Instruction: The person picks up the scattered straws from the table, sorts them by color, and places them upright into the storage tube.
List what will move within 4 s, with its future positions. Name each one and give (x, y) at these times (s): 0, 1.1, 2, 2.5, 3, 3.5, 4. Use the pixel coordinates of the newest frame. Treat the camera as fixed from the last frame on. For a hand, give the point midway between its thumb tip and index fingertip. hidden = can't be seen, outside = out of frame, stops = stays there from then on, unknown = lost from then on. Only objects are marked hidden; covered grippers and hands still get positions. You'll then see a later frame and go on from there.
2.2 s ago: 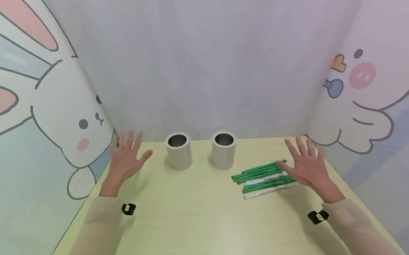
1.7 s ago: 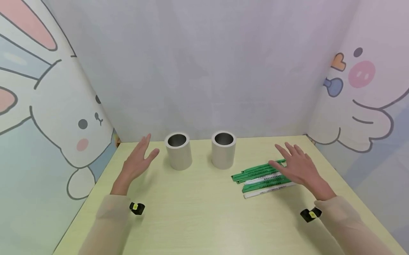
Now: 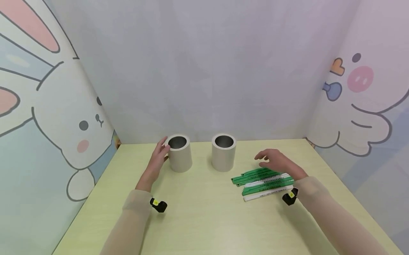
green wrapped straw: (263, 169) (262, 170) (259, 160) (248, 151) (231, 142) (211, 130) (199, 122)
right hand: (259, 163) (258, 171) (256, 163) (245, 148) (231, 135) (213, 123) (202, 113)

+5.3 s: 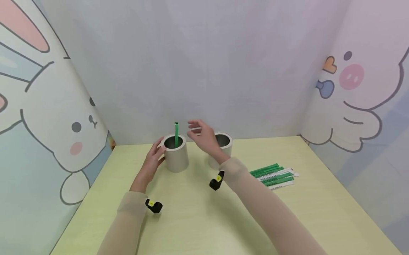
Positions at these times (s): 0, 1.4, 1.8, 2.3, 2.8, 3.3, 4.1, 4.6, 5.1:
green wrapped straw: (253, 172) (253, 172) (254, 172) (253, 170) (252, 168) (242, 160) (213, 129) (196, 116) (186, 121)
right hand: (188, 127) (255, 171) (256, 172) (256, 171) (256, 171) (246, 164) (213, 133) (193, 120) (182, 128)

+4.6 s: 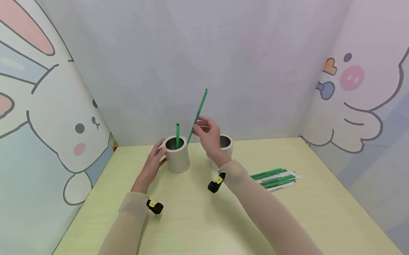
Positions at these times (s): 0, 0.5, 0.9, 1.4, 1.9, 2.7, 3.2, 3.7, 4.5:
green wrapped straw: (197, 117) (187, 122) (183, 143) stops
green wrapped straw: (259, 176) (259, 176) (259, 176) (259, 176) (259, 176) (257, 175) (256, 174) (255, 174) (227, 157)
right hand: (195, 121) (183, 129) (185, 130) (223, 146) (253, 166) (256, 176) (255, 175) (255, 176) (226, 159)

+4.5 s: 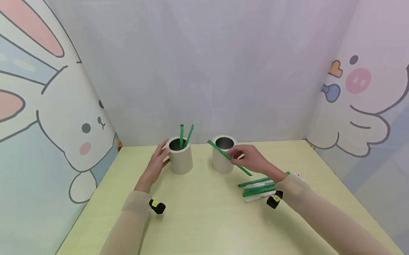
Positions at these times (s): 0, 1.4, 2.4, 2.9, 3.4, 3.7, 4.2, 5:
green wrapped straw: (230, 158) (188, 120) (186, 141) stops
green wrapped straw: (263, 180) (263, 180) (263, 180) (263, 180) (263, 180) (262, 180) (264, 178) (255, 170)
right hand: (229, 161) (185, 119) (199, 139) (246, 166) (258, 176) (259, 178) (263, 179) (252, 173)

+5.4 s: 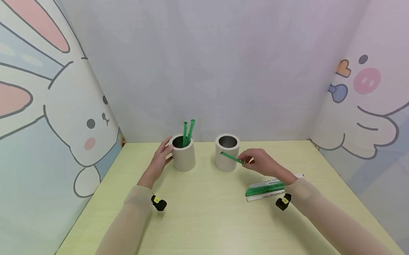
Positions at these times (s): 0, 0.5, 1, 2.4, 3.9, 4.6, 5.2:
green wrapped straw: (243, 163) (229, 151) (205, 130) (189, 139) stops
green wrapped straw: (272, 187) hidden hidden hidden (272, 187) (272, 184) (241, 165)
right hand: (241, 165) (227, 152) (203, 129) (204, 124) (273, 189) (273, 187) (240, 170)

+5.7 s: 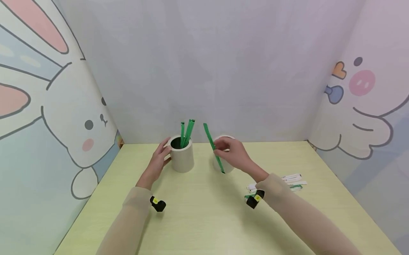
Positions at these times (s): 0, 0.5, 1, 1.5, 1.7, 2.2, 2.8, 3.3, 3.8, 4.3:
green wrapped straw: (214, 148) (198, 125) (186, 119) (185, 139) stops
right hand: (213, 150) (196, 125) (184, 118) (181, 131) (186, 128) (212, 133) (257, 177) (267, 193) stops

